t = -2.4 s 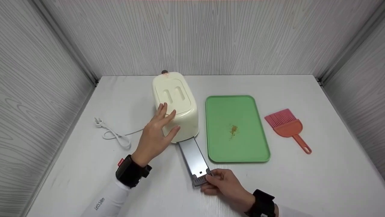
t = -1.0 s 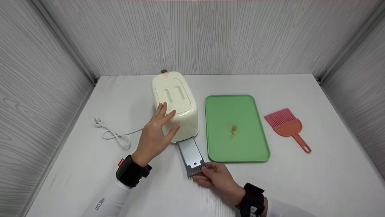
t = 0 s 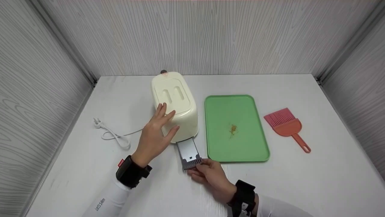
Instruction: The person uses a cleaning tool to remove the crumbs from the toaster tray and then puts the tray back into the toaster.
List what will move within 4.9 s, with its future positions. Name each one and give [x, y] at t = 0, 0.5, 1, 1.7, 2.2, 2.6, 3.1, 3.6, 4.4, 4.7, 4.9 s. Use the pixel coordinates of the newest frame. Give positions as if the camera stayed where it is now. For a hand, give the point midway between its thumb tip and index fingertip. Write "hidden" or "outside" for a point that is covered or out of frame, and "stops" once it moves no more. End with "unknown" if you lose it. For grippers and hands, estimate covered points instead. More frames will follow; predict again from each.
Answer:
metal crumb tray with gray handle: [189, 154] [188, 152] [188, 150] [188, 148] [188, 146] [187, 145] [187, 145] [186, 144] stops
right hand: [195, 161] [192, 157] [191, 154] [188, 151] [187, 149] [185, 148] [186, 146] [187, 144] [186, 139] stops

